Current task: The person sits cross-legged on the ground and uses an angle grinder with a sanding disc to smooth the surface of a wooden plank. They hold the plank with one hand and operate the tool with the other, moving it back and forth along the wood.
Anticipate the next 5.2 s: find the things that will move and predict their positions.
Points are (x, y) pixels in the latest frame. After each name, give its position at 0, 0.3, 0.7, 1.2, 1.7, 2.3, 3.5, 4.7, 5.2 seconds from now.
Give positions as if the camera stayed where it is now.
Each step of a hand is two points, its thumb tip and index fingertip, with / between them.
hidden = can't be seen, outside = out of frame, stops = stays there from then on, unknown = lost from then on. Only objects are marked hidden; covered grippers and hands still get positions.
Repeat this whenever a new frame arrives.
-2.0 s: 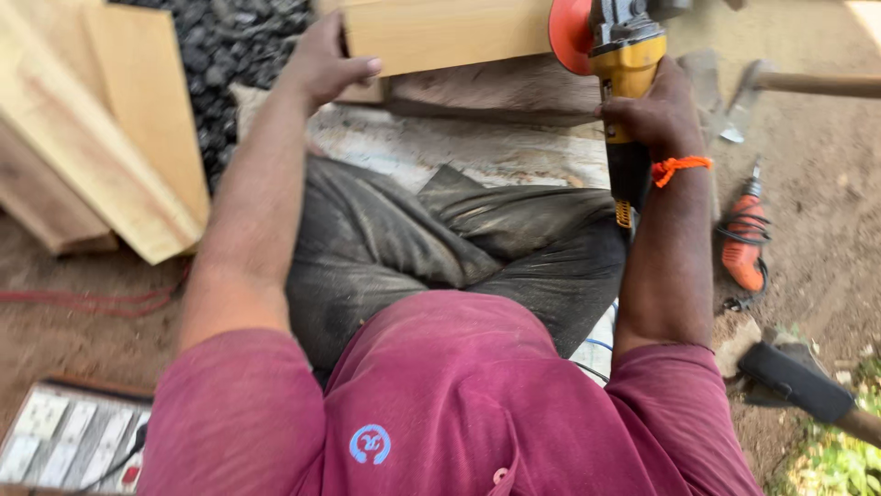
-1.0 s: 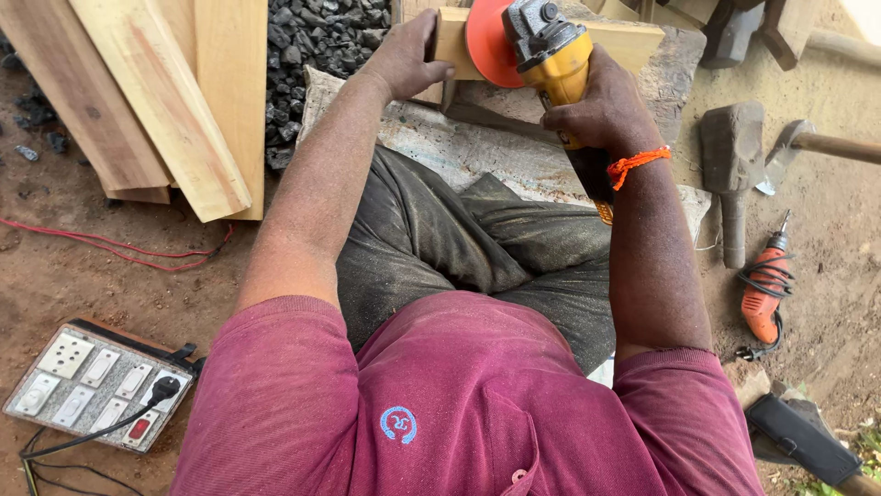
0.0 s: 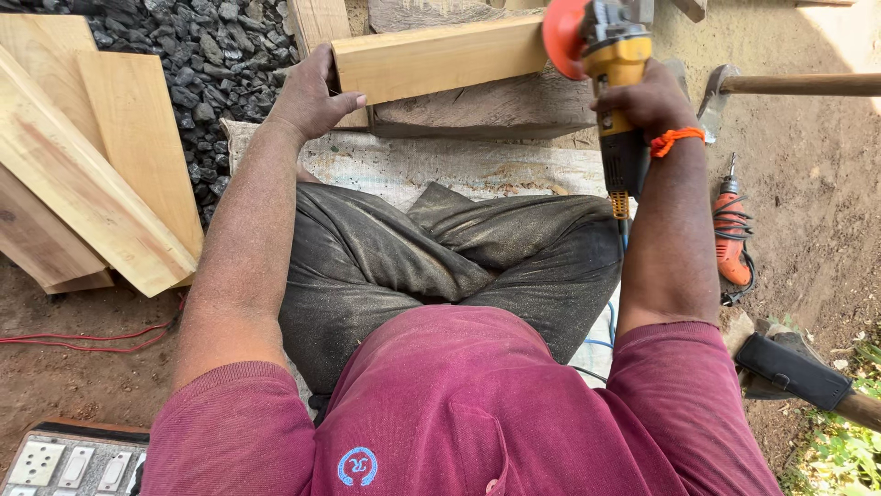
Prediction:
yellow angle grinder with orange sanding disc: (618, 76) (615, 101) (506, 111) (465, 108) (532, 101) (594, 77) (578, 74) (491, 63) (458, 68)
smooth pale wooden plank: (447, 58) (425, 56) (421, 42) (442, 38) (419, 55) (430, 49) (450, 62) (464, 48) (507, 35)
left hand: (363, 99)/(343, 61) (346, 59)/(329, 33) (326, 42)/(342, 69) (328, 43)/(342, 73) (325, 53)/(338, 59) (319, 54)/(332, 62) (383, 96)/(369, 70) (388, 94)/(376, 63) (387, 93)/(380, 66)
right hand: (596, 104)/(605, 72) (590, 123)/(606, 88) (491, 157)/(501, 97) (460, 156)/(468, 92) (519, 137)/(537, 83) (576, 109)/(583, 73) (565, 110)/(570, 76) (500, 112)/(508, 61) (472, 119)/(477, 60)

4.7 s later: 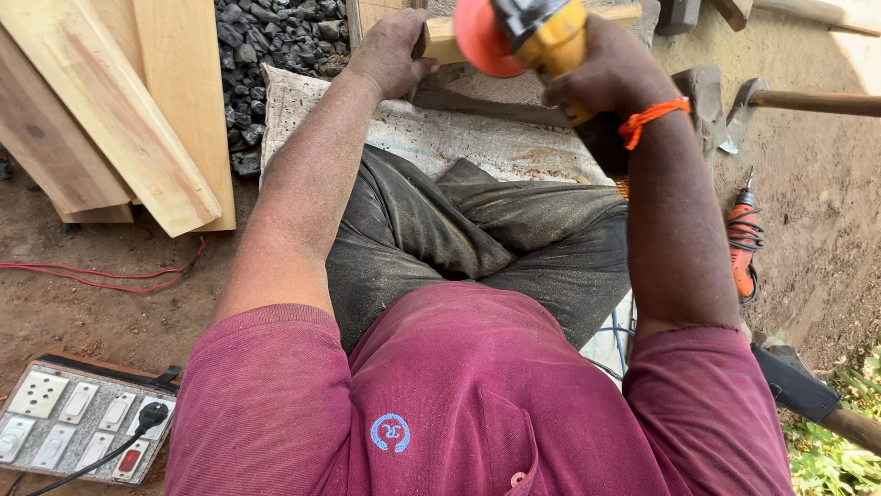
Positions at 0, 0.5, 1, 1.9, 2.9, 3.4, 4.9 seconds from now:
yellow angle grinder with orange sanding disc: (555, 48) (521, 47) (645, 54) (543, 50) (678, 66) (575, 50) (680, 155)
smooth pale wooden plank: (523, 30) (569, 24) (514, 38) (521, 30) (517, 38) (499, 34) (502, 40)
right hand: (555, 99)/(570, 49) (527, 101)/(540, 42) (627, 98)/(641, 63) (541, 100)/(559, 42) (655, 93)/(671, 69) (570, 101)/(586, 52) (671, 169)/(655, 146)

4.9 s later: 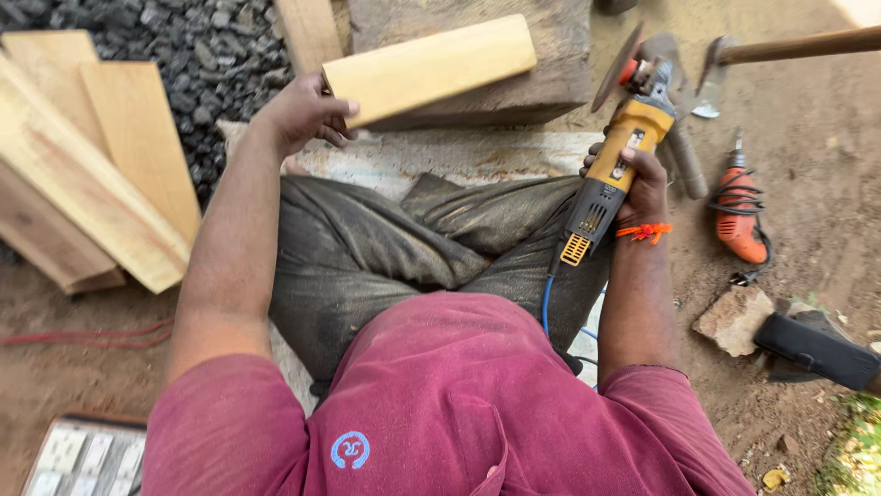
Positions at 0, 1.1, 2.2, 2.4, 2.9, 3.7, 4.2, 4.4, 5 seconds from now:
yellow angle grinder with orange sanding disc: (633, 135) (570, 83) (447, 77) (458, 79) (516, 75) (527, 75) (613, 54) (627, 74) (563, 90)
smooth pale wooden plank: (429, 69) (427, 46) (444, 42) (437, 45) (425, 58) (421, 57) (433, 50) (426, 68) (428, 75)
left hand: (359, 105)/(352, 82) (360, 105)/(353, 79) (365, 102)/(361, 74) (363, 102)/(360, 78) (359, 106)/(356, 81) (359, 106)/(354, 82) (353, 105)/(353, 82) (321, 84)/(324, 47) (358, 92)/(348, 68)
right hand: (625, 151)/(609, 131) (556, 119)/(562, 83) (449, 123)/(451, 62) (453, 125)/(457, 61) (502, 116)/(509, 65) (523, 109)/(536, 58) (591, 88)/(603, 57) (603, 103)/(614, 69) (556, 124)/(576, 86)

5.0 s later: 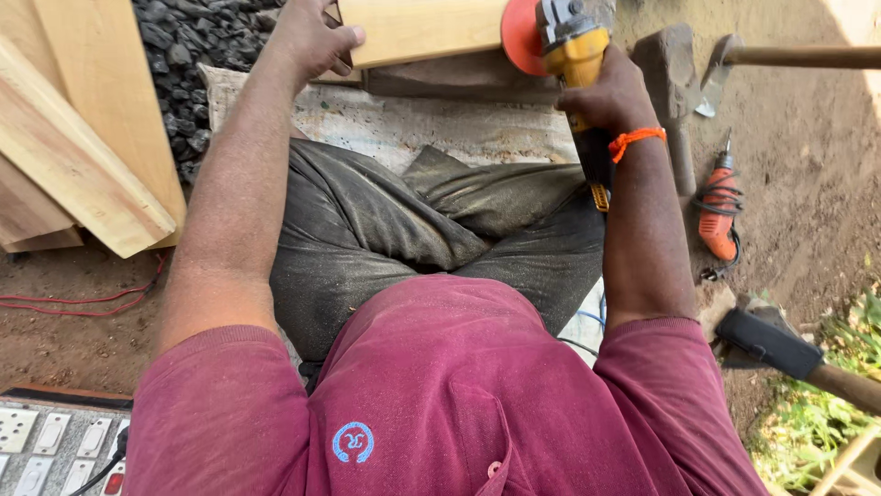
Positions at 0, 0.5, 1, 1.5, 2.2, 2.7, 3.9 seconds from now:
yellow angle grinder with orange sanding disc: (580, 66) (513, 61) (573, 24) (655, 72) (492, 57) (497, 59) (635, 80)
smooth pale wooden plank: (440, 28) (432, 27) (442, 24) (465, 16) (471, 14) (470, 13) (453, 28)
left hand: (361, 35)/(350, 5) (356, 28)/(349, 4) (356, 37)/outside (371, 42)/(354, 13) (372, 37)/outside (369, 37)/outside (361, 50)/(338, 15)
right hand: (566, 103)/(592, 64) (509, 101)/(532, 48) (556, 65)/(565, 35) (625, 96)/(640, 64) (486, 105)/(510, 45) (488, 104)/(513, 43) (609, 110)/(625, 73)

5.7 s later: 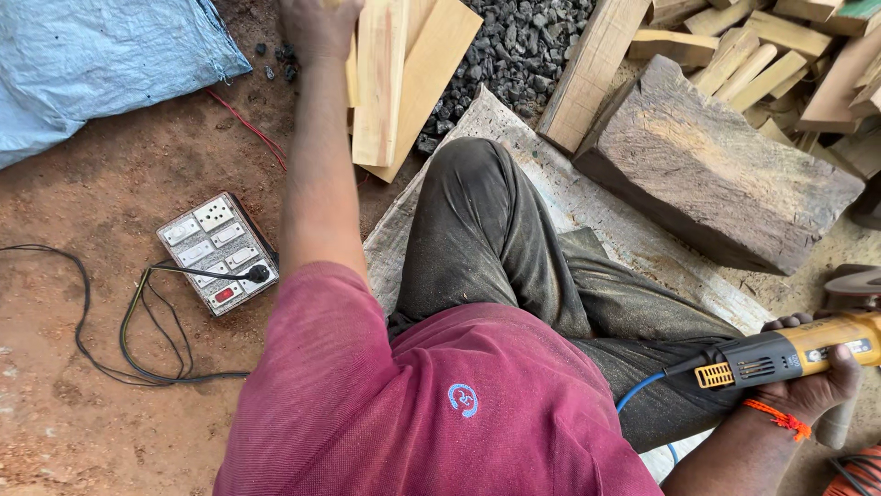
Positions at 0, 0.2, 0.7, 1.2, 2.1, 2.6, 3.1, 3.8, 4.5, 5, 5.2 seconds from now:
yellow angle grinder with orange sanding disc: (823, 344) (837, 331) (864, 285) (836, 283) (813, 325) outside (826, 339) (818, 336) (854, 336) (848, 334) (863, 337)
smooth pale wooden plank: (348, 62) (326, 49) hidden hidden hidden (363, 47) stops
wider wooden plank with one rough face: hidden hidden hidden hidden hidden hidden outside outside (680, 138) (691, 105) (701, 113)
left hand: outside (322, 47)/(326, 9) (506, 124)/(481, 101) (534, 151)/(506, 126) (539, 147)/(517, 125) (579, 169)/(569, 143) outside (828, 141)/(874, 89) (560, 99)/(619, 67) (591, 71)/(590, 47) (592, 53)/(586, 50)
right hand: (838, 353)/(822, 326) (855, 332)/(837, 304) (860, 289)/(849, 263) (823, 287)/(833, 256) (808, 330)/(807, 295) outside (827, 349)/(821, 304) (821, 346)/(814, 302) (856, 341)/(847, 300) (843, 344)/(836, 309) (860, 345)/(851, 306)

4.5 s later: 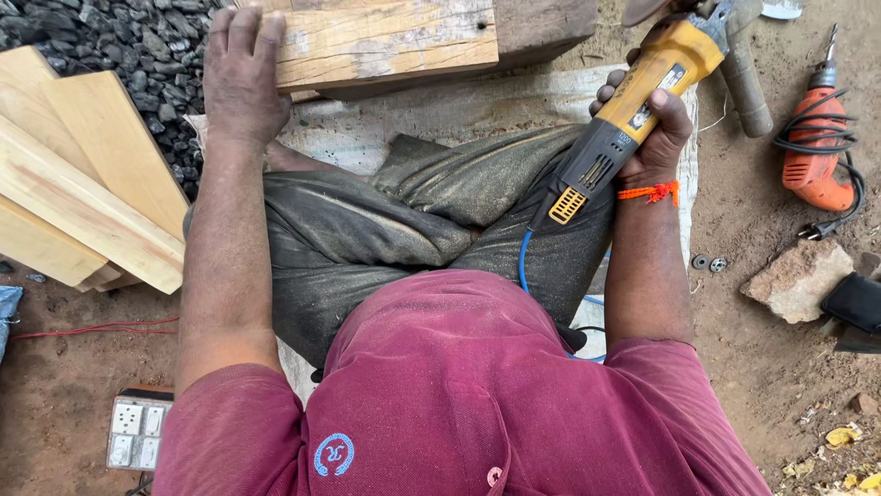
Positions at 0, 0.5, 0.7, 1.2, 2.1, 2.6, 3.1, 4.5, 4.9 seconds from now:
yellow angle grinder with orange sanding disc: (658, 85) (656, 84) (667, 78) (652, 55) (497, 31) (485, 42) (441, 51) (388, 27) (431, 30)
wider wooden plank with one rough face: (379, 41) (343, 14) (358, 13) (355, 18) (183, 85) stops
left hand: (275, 89)/(276, 21) (259, 49)/(240, 24) (244, 31)/(246, 26) (297, 51)/(286, 33) (479, 79)/(522, 62) (486, 52)/(527, 55) (434, 68)/(462, 41) (391, 38)/(414, 25) (436, 39)/(460, 21)
right hand: (657, 93)/(634, 53) (654, 100)/(635, 66) (665, 91)/(643, 54) (642, 70)/(628, 37) (483, 68)/(495, 9) (454, 75)/(453, 25) (437, 101)/(436, 35) (397, 70)/(390, 8) (424, 69)/(420, 16)

